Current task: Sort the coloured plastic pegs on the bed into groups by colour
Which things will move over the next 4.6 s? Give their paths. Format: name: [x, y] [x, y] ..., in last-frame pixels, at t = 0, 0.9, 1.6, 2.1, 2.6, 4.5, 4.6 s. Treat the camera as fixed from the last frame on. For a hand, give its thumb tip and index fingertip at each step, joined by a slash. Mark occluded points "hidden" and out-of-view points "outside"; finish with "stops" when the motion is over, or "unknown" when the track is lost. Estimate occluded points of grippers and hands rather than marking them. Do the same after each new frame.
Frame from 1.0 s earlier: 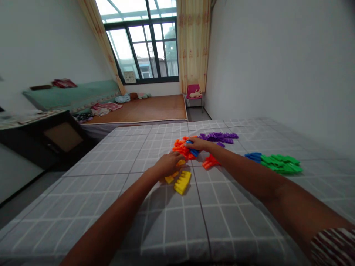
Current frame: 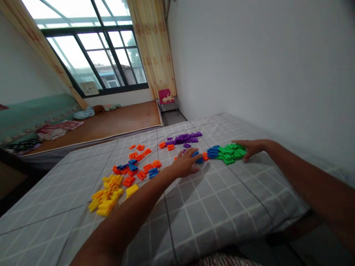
pile of coloured plastic pegs: [153, 167] [143, 174] [136, 173] [118, 183] [110, 183] stops
left hand: [197, 169]/[202, 155] [134, 174]/[138, 167] [162, 192]/[168, 186] [113, 190]/[118, 187] [154, 215]/[162, 201] [119, 229]/[127, 210] [119, 226]/[127, 209]
right hand: [244, 159]/[232, 140] [160, 158]/[155, 150] [160, 149]/[162, 145] [110, 169]/[107, 158] [230, 164]/[218, 145] [135, 155]/[137, 156] [135, 155]/[137, 156]

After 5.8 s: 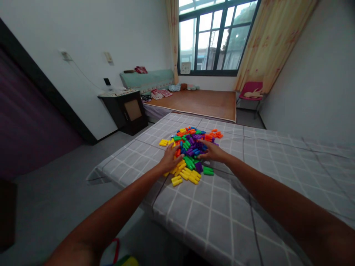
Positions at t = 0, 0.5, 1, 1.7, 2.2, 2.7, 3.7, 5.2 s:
pile of coloured plastic pegs: [190, 152] [187, 154] [189, 153] [193, 156] [216, 158] [210, 165] [231, 166] [247, 168]
left hand: [182, 155]/[180, 147] [172, 154]/[174, 146] [165, 138]/[165, 137] [194, 137]/[195, 135] [239, 161]/[241, 154] [169, 182]/[175, 155] [192, 129]/[192, 128] [156, 150]/[155, 143]
right hand: [199, 157]/[196, 142] [178, 137]/[176, 130] [215, 124]/[213, 127] [195, 132]/[195, 133] [233, 139]/[233, 143] [200, 133]/[200, 134] [256, 153]/[251, 154] [224, 171]/[222, 165]

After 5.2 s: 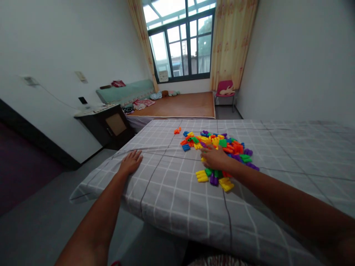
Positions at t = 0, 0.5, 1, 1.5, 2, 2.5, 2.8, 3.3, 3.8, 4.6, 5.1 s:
pile of coloured plastic pegs: [217, 154] [220, 153] [221, 149] [221, 155] [224, 148] [217, 145] [211, 145] [207, 146] [206, 148] [208, 149] [205, 148]
left hand: [141, 157]/[140, 152] [138, 158]/[138, 153] [135, 156]/[137, 155] [135, 155]/[136, 153] [246, 193]/[255, 185] [252, 169]/[255, 163] [245, 165]/[244, 158] [216, 176]/[222, 166] [222, 138]/[228, 134] [219, 140]/[219, 133] [211, 150]/[211, 146]
right hand: [201, 160]/[199, 156] [188, 148]/[188, 145] [173, 136]/[174, 132] [216, 130]/[214, 132] [252, 139]/[248, 143] [251, 139]/[247, 143] [250, 140]/[247, 144] [236, 148]/[231, 143] [239, 156]/[231, 151] [235, 146]/[230, 143] [232, 155]/[226, 147]

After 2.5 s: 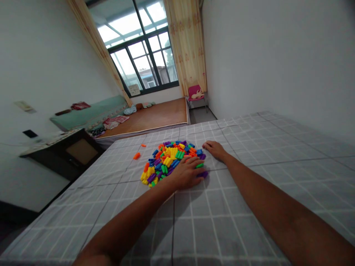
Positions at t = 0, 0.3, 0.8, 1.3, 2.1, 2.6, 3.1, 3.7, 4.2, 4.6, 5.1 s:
pile of coloured plastic pegs: [172, 160] [168, 161] [164, 163] [163, 164] [167, 165] [164, 165] [161, 167] [160, 165] [158, 163] [158, 165] [156, 166]
left hand: [201, 179]/[205, 171] [199, 174]/[199, 166] [169, 197]/[176, 183] [178, 150]/[184, 145] [173, 154]/[174, 146] [167, 166]/[170, 160] [173, 174]/[177, 167] [159, 174]/[161, 163] [172, 151]/[174, 145] [180, 160]/[181, 155] [181, 180]/[187, 176]
right hand: [205, 145]/[204, 149] [204, 146]/[204, 149] [191, 158]/[188, 153] [191, 167]/[186, 162] [190, 157]/[187, 153] [187, 167]/[183, 159] [188, 162]/[185, 159] [190, 159]/[186, 156] [185, 166]/[182, 163] [184, 157]/[181, 151] [189, 162]/[187, 160]

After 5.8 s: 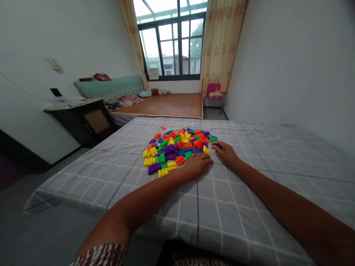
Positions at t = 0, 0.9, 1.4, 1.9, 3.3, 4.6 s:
orange plastic peg: [216, 149] [237, 142] [239, 146] stops
blue plastic peg: hidden hidden hidden hidden [213, 138] [234, 138]
left hand: [211, 168]/[214, 165] [207, 168]/[212, 164] [207, 167]/[213, 163] [208, 165]/[211, 162] [212, 176]/[216, 176] [211, 175]/[217, 175]
right hand: [212, 147]/[209, 146] [235, 140]/[237, 141] [238, 150]/[236, 145] [233, 141]/[232, 140] [213, 137]/[215, 137] [235, 141]/[233, 136]

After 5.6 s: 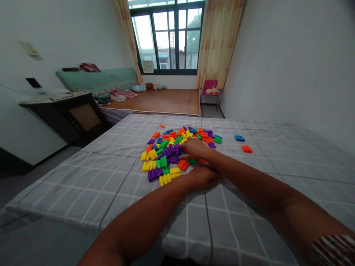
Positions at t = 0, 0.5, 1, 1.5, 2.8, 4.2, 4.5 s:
blue plastic peg: hidden [196, 146] [207, 143] [202, 145] [240, 134] [243, 135] [243, 135]
purple plastic peg: hidden [189, 143] [194, 144] [191, 144] [197, 139] [196, 138] [205, 137]
left hand: [219, 181]/[226, 179] [218, 181]/[225, 180] [199, 146]/[197, 137] [200, 146]/[195, 142] [198, 140]/[201, 139] [196, 143]/[198, 137] [204, 142]/[202, 135]
right hand: [182, 158]/[183, 152] [199, 152]/[191, 143] [211, 148]/[201, 142] [206, 151]/[197, 142] [240, 139]/[236, 131] [205, 143]/[201, 137] [205, 142]/[201, 135]

